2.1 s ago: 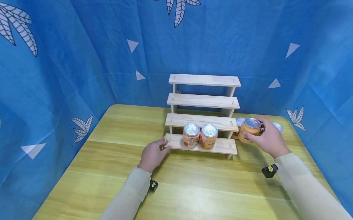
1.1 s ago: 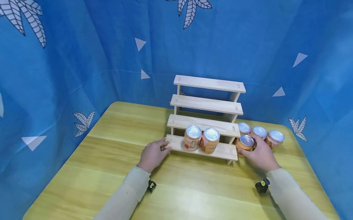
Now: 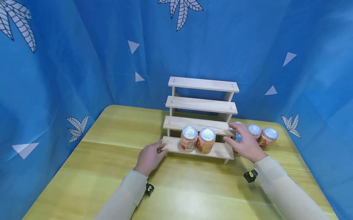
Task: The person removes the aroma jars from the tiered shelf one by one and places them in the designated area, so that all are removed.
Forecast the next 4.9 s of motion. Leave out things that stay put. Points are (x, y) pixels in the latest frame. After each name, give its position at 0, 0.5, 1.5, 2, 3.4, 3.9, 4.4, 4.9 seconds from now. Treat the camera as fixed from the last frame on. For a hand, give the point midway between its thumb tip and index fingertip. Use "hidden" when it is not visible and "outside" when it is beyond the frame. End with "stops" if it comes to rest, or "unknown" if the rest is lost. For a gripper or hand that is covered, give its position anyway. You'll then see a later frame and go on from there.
orange aroma jar with silver lid: (206, 141) (206, 141) (211, 141) (220, 139) (257, 134) (264, 136) (259, 142) (256, 147)
right hand: (227, 129) (211, 135) (211, 136) (220, 134) (256, 128) (262, 129) (259, 135) (256, 140)

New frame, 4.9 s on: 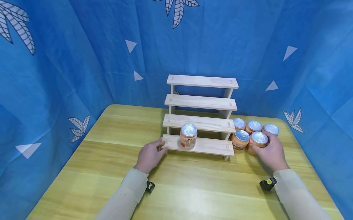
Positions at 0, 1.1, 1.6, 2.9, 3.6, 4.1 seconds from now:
orange aroma jar with silver lid: (189, 136) (189, 136) (189, 136) (190, 137) (211, 136) (229, 132)
right hand: (257, 136) (241, 127) (211, 131) (189, 133) (210, 131) (228, 126)

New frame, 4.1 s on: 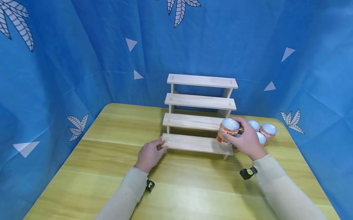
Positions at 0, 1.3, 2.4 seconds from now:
orange aroma jar with silver lid: (228, 131) (288, 131) (271, 147)
right hand: (227, 125) (288, 123) (272, 141)

